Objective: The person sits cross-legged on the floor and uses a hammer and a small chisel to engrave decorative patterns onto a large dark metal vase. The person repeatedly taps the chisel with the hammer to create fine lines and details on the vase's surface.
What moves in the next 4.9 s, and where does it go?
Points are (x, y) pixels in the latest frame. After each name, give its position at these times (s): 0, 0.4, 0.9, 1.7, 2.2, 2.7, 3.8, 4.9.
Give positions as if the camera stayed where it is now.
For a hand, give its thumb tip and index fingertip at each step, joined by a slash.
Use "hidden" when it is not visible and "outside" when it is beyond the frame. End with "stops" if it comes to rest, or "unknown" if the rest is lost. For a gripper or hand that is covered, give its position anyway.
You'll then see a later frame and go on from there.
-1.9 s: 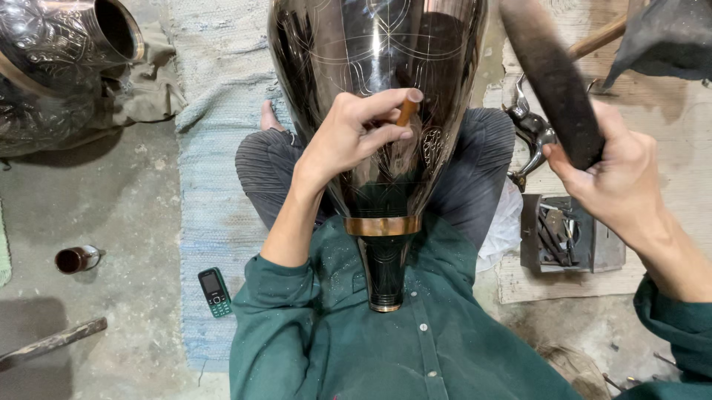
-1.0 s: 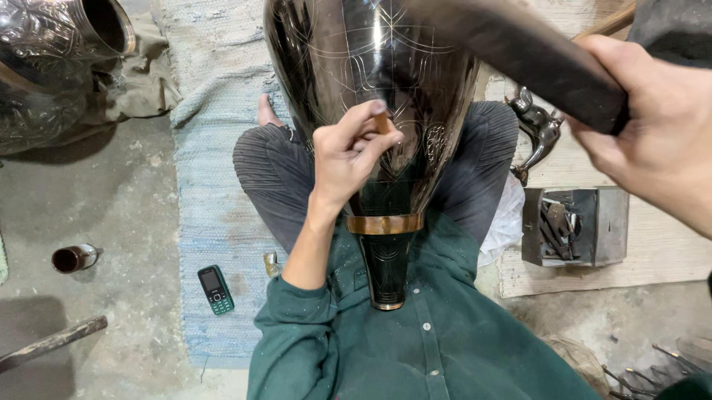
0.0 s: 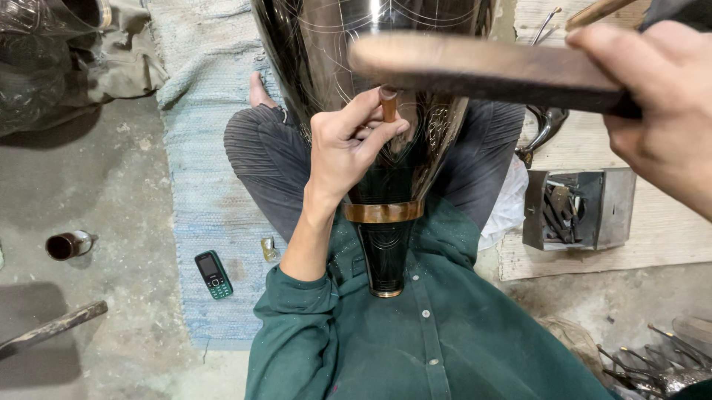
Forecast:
flat wooden mallet stick: (512, 74) (514, 84) (513, 101) (530, 84) (523, 78) (562, 76) (556, 98) (529, 119)
small orange-handled chisel: (389, 108) (394, 113) (396, 120) (385, 95) (393, 108) (420, 100) (423, 113) (421, 118)
left hand: (401, 121)/(393, 85) (404, 127)/(397, 93) (401, 138)/(386, 127) (402, 111)/(384, 75) (407, 116)/(400, 91) (420, 126)/(431, 79) (421, 135)/(434, 96) (421, 142)/(424, 109)
right hand: (594, 93)/(574, 39) (602, 103)/(579, 50) (600, 128)/(577, 72) (594, 114)/(586, 69) (618, 92)/(602, 43) (583, 122)/(602, 76) (598, 141)/(596, 105) (594, 155)/(586, 126)

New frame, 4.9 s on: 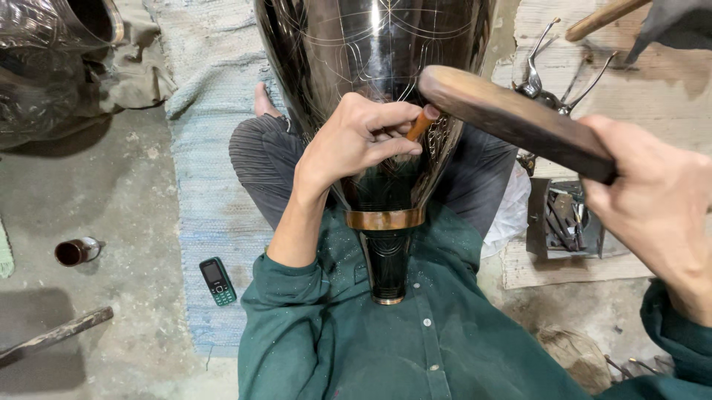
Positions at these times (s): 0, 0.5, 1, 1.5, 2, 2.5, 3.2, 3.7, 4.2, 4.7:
flat wooden mallet stick: (528, 126) (530, 111) (524, 63) (501, 36) (676, 19) (592, 103) (508, 154) (539, 132) (554, 67) (499, 54)
small orange-handled chisel: (421, 124) (310, 81) (361, 99) (384, 92) (405, 81) (450, 93) (456, 88) (460, 100) (424, 77) (358, 106)
left hand: (420, 148)/(424, 115) (347, 82)/(319, 57) (383, 101)/(353, 81) (400, 103)/(378, 71) (414, 104)/(410, 51) (443, 123)/(471, 74) (446, 117)/(475, 74) (442, 123)/(475, 91) (429, 100)/(434, 51) (379, 104)/(360, 94)
right hand: (593, 161)/(584, 133) (578, 161)/(578, 121) (607, 93)/(593, 45) (612, 61)/(589, 2) (620, 80)/(660, 37) (573, 155)/(602, 117) (517, 195)/(532, 161) (546, 168)/(563, 138) (618, 101)/(611, 57) (623, 70)/(585, 13)

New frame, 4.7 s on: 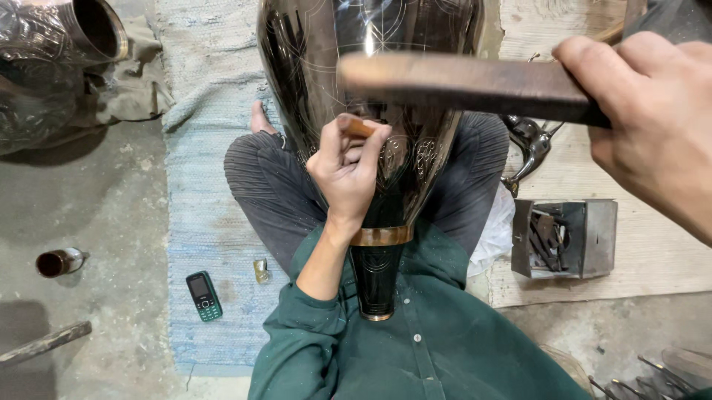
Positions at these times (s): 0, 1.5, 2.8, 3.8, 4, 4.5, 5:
flat wooden mallet stick: (489, 88) (524, 137) (532, 123) (526, 135) (536, 125) (528, 120) (569, 161)
small orange-handled chisel: (360, 129) (446, 110) (439, 118) (443, 125) (433, 109) (433, 120) (463, 133)
left hand: (380, 127)/(362, 118) (439, 142)/(463, 91) (439, 142)/(451, 102) (440, 148)/(445, 120) (434, 131)/(445, 90) (439, 138)/(445, 105) (450, 155)/(479, 124)
right hand: (599, 106)/(564, 56) (547, 180)/(555, 153) (585, 161)/(586, 120) (574, 170)/(580, 129) (565, 175)/(568, 134) (574, 150)/(583, 117) (527, 206)/(549, 186)

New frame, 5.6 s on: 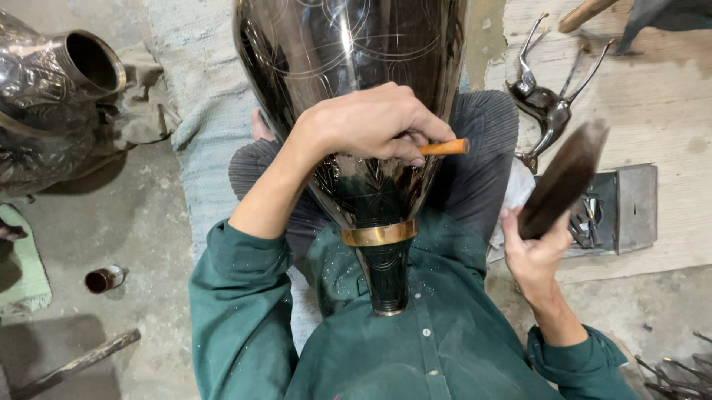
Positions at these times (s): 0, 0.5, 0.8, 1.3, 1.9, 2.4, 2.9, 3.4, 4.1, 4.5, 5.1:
flat wooden mallet stick: (560, 186) (497, 150) (508, 118) (541, 129) (507, 172) (487, 189) (529, 206) (600, 135) (532, 103) (489, 121) (508, 115)
small orange-handled chisel: (443, 148) (407, 110) (404, 109) (423, 121) (439, 145) (441, 142) (444, 158) (423, 124) (404, 122) (378, 130) (409, 117)
left hand: (419, 161)/(458, 141) (414, 137)/(416, 86) (410, 134)/(410, 80) (417, 146)/(434, 99) (424, 156)/(460, 122) (425, 158)/(466, 129) (416, 165)/(462, 149) (419, 144)/(438, 100) (405, 143)/(411, 99) (392, 139)/(376, 110) (414, 137)/(409, 105)
right hand: (507, 207)/(532, 194) (503, 189)/(517, 155) (544, 159)/(548, 122) (555, 171)/(565, 131) (512, 211)/(533, 189) (480, 222)/(500, 196) (487, 210)/(515, 195) (532, 184)/(559, 168) (562, 141)/(572, 101) (569, 147)/(557, 96) (569, 139)/(570, 100)

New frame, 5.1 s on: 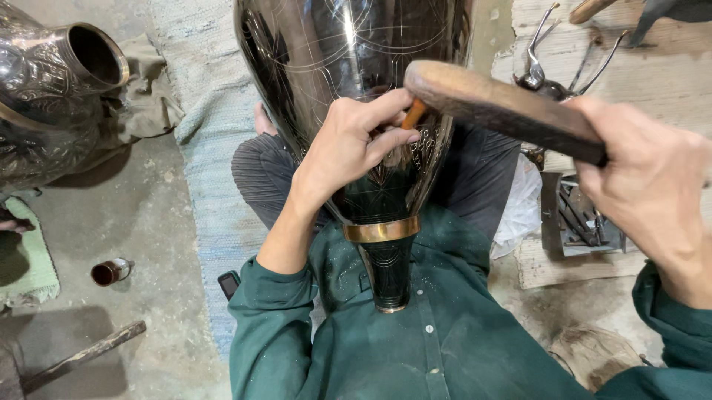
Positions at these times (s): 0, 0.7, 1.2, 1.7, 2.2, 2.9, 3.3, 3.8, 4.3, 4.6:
flat wooden mallet stick: (514, 113) (522, 133) (564, 148) (511, 122) (525, 113) (544, 111) (540, 112) (502, 133) (502, 152) (505, 113)
small orange-handled chisel: (414, 114) (421, 127) (432, 130) (410, 130) (402, 132) (405, 142) (404, 146) (405, 151) (403, 154) (356, 115)
left hand: (419, 135)/(414, 102) (418, 148)/(435, 108) (423, 150)/(444, 114) (414, 147)/(414, 113) (406, 152)/(409, 113) (407, 161)/(414, 125) (404, 162)/(413, 130) (404, 167)/(414, 136) (400, 176)/(402, 147) (377, 123)/(353, 93)
right hand: (576, 138)/(578, 98) (537, 174)/(554, 142) (541, 189)/(554, 157) (570, 146)/(573, 106) (568, 154)/(573, 107) (574, 171)/(563, 125) (565, 171)/(563, 119) (560, 169)/(554, 127) (564, 181)/(549, 139) (557, 160)/(549, 108)

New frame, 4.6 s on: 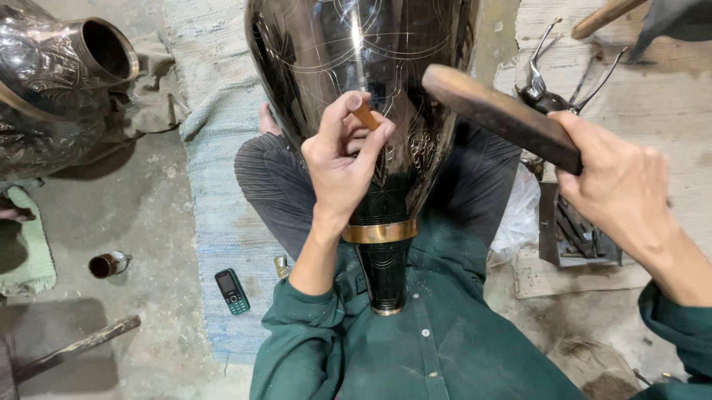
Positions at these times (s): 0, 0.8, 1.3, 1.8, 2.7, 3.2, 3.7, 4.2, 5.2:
flat wooden mallet stick: (512, 120) (476, 84) (471, 79) (485, 53) (569, 148) (606, 115) (520, 113) (503, 68) (498, 93)
small orange-handled chisel: (365, 116) (365, 123) (355, 129) (385, 112) (455, 119) (448, 105) (373, 96) (372, 114) (367, 135)
left hand: (385, 124)/(363, 94) (384, 123)/(362, 124) (377, 127)/(351, 117) (396, 120)/(383, 97) (439, 139)/(468, 103) (433, 129)/(458, 96) (390, 109)/(372, 69) (389, 121)/(368, 94) (390, 131)/(361, 117)
right hand: (561, 168)/(555, 117) (579, 76)/(544, 39) (574, 90)/(536, 36) (589, 82)/(570, 34) (540, 184)/(558, 165) (526, 184)/(554, 161) (565, 161)/(558, 115) (616, 97)/(577, 41) (607, 100)/(568, 58)

